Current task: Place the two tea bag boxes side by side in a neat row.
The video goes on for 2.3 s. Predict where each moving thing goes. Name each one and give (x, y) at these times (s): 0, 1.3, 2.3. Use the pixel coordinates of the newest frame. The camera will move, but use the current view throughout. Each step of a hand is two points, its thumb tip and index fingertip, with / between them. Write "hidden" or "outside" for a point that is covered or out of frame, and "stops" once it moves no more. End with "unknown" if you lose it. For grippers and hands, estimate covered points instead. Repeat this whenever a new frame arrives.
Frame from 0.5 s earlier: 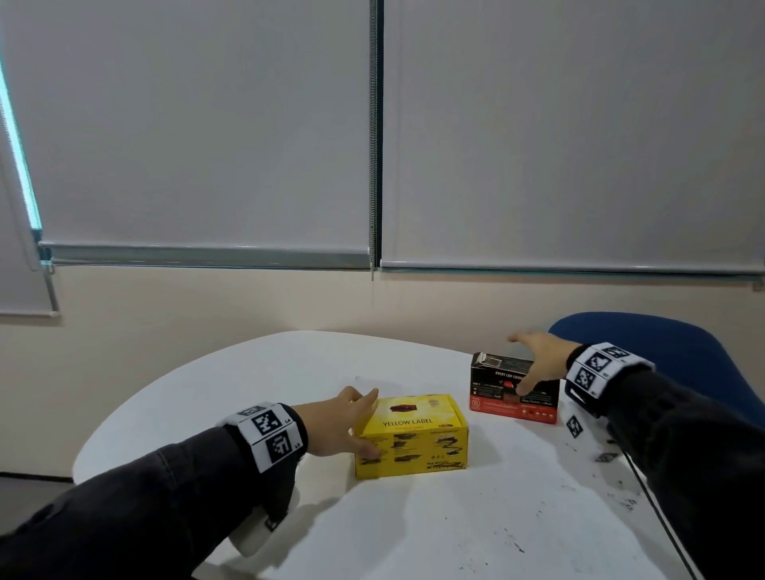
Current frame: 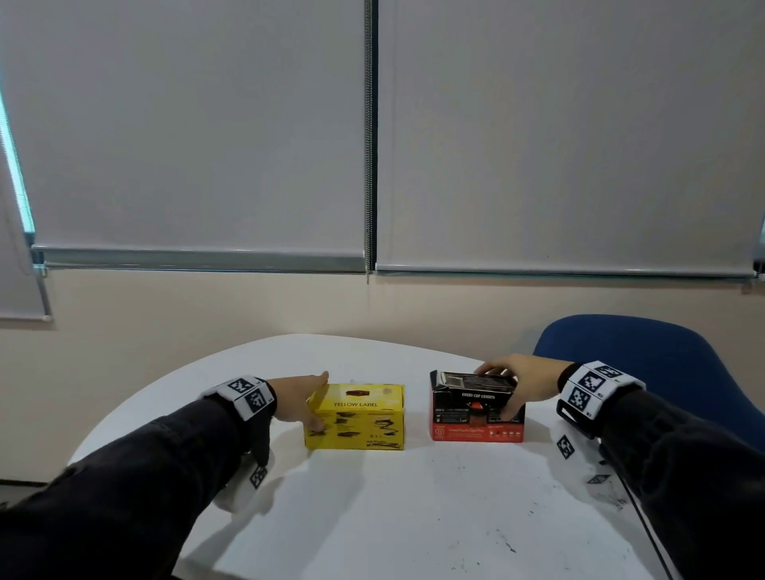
left hand: (324, 425)/(321, 367) (412, 401)/(415, 382) (435, 397)/(439, 389)
right hand: (504, 416)/(477, 377) (466, 387)/(459, 375) (469, 393)/(469, 395)

